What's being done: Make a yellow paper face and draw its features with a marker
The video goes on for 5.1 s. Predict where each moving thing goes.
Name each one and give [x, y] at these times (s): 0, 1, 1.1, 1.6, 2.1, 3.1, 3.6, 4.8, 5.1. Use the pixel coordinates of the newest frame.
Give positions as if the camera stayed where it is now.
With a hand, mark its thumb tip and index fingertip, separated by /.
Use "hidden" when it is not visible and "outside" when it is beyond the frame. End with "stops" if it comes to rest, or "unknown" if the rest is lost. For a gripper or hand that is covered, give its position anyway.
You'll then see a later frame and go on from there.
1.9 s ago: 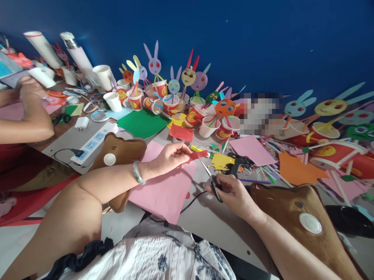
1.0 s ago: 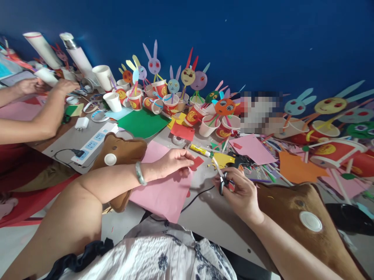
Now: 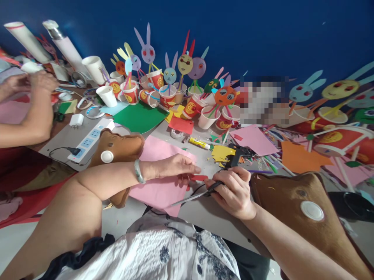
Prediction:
black-handled scissors: [205, 191] [210, 176] [211, 175] [211, 174] [212, 178] [211, 176] [216, 173] [220, 166] [221, 168]
small red paper strip: [199, 178] [198, 177] [198, 176] [198, 177] [199, 167] [200, 175] [201, 174] [205, 168] [206, 171]
left hand: [205, 169]/[199, 178] [200, 183]/[199, 179] [199, 178]/[197, 176] [202, 177]/[199, 177] [200, 166]/[196, 165] [206, 176]/[201, 180] [207, 182]/[201, 178] [205, 166]/[196, 170] [202, 173]/[195, 175]
right hand: [210, 180]/[209, 186] [210, 179]/[215, 185] [210, 178]/[216, 184] [208, 177]/[216, 183] [213, 176]/[212, 179] [210, 178]/[212, 183] [207, 176]/[211, 181] [206, 174]/[207, 170] [206, 175]/[212, 178]

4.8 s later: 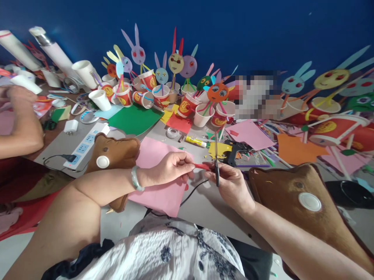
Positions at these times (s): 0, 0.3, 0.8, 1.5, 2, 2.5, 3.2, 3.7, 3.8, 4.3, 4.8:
black-handled scissors: [217, 163] [217, 165] [214, 174] [212, 173] [214, 169] [212, 169] [212, 170] stops
small red paper strip: [201, 166] [202, 170] [196, 180] [197, 181] [196, 169] stops
left hand: [200, 165]/[192, 169] [199, 172]/[192, 174] [203, 175]/[198, 183] [206, 185]/[194, 185] [203, 171]/[194, 170] [204, 175]/[195, 176] stops
right hand: [203, 172]/[204, 168] [202, 174]/[209, 176] [200, 182]/[207, 183] [199, 180]/[200, 177] [200, 176]/[199, 176] [197, 179]/[204, 180] [197, 180]/[202, 179] [199, 178]/[205, 180] [200, 178]/[205, 180] stops

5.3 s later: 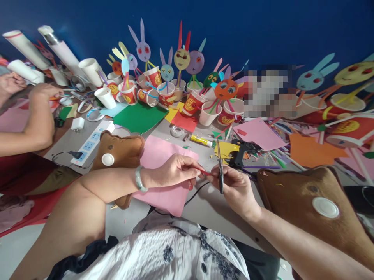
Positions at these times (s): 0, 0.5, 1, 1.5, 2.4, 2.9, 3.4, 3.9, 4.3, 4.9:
black-handled scissors: [221, 170] [217, 171] [219, 167] [220, 167] [228, 162] [214, 169] [220, 166] [220, 168] [219, 168] [216, 170]
left hand: [206, 173]/[203, 175] [205, 177]/[204, 174] [205, 169]/[197, 172] [203, 163]/[200, 163] [208, 177]/[197, 179] [210, 181]/[199, 182] [209, 183]/[197, 183] [204, 168]/[195, 167] [203, 154]/[199, 169] [205, 167]/[199, 172]
right hand: [204, 179]/[214, 180] [203, 178]/[212, 181] [205, 176]/[212, 177] [205, 177]/[213, 178] [211, 169]/[211, 174] [200, 178]/[210, 182] [204, 175]/[212, 177] [203, 177]/[210, 177] [203, 178]/[210, 178] [202, 180]/[209, 180]

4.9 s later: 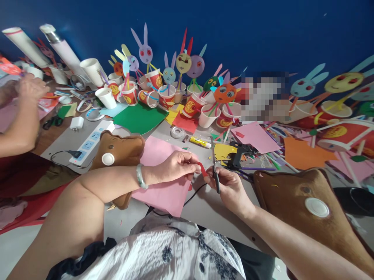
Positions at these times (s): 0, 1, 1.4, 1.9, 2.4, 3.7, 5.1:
black-handled scissors: [215, 170] [217, 169] [216, 171] [214, 173] [213, 174] [212, 171] [227, 145]
small red paper strip: [203, 170] [203, 169] [202, 170] [203, 170] [201, 171] [199, 170] [217, 144]
left hand: [205, 168]/[199, 172] [206, 173]/[198, 166] [201, 170]/[199, 165] [203, 172]/[199, 169] [201, 171]/[196, 169] [197, 174]/[192, 171] [226, 145]/[214, 147]
right hand: [201, 180]/[208, 180] [204, 177]/[211, 180] [207, 175]/[212, 181] [207, 174]/[213, 182] [207, 176]/[212, 183] [203, 175]/[209, 182] [216, 146]/[219, 155]

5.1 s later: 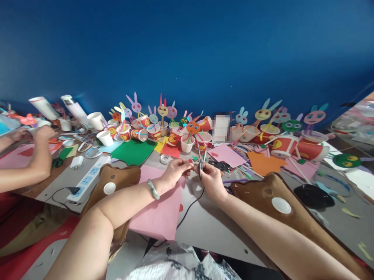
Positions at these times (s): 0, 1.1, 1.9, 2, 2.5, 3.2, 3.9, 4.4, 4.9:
black-handled scissors: [201, 164] [204, 167] [204, 168] [204, 168] [204, 169] [202, 169] [202, 168] [200, 173] [198, 179]
small red paper strip: [193, 164] [190, 165] [185, 159] [185, 159] [185, 160] [193, 172] [193, 170] [178, 152] [177, 150]
left hand: [197, 164]/[192, 168] [192, 163]/[186, 163] [188, 160]/[185, 160] [188, 161]/[185, 160] [188, 161]/[185, 162] [196, 179]/[196, 169] [197, 170]/[193, 172] [178, 146]/[174, 150] [179, 147]/[174, 151]
right hand: [193, 166]/[198, 174] [196, 170]/[202, 176] [200, 177]/[216, 175] [200, 177]/[216, 176] [201, 175]/[217, 175] [194, 173]/[201, 178] [192, 172]/[197, 177] [209, 184]/[198, 194] [206, 190]/[200, 197]

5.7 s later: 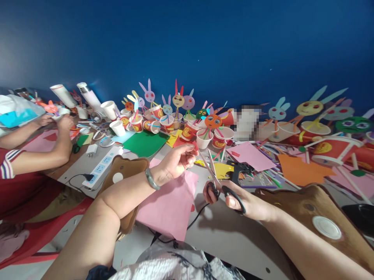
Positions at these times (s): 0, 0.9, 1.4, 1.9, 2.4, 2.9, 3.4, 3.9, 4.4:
small red paper strip: [195, 148] [195, 147] [195, 146] [195, 147] [195, 146] [196, 147] [200, 155] [202, 157] [201, 158]
left hand: [198, 143]/[191, 150] [197, 145]/[192, 151] [196, 143]/[191, 151] [195, 149]/[193, 153] [194, 145]/[190, 151] [198, 147]/[193, 153] [204, 148]/[196, 154] [208, 153]/[197, 158] [206, 150]/[196, 157]
right hand: [229, 201]/[218, 204] [221, 200]/[214, 200] stops

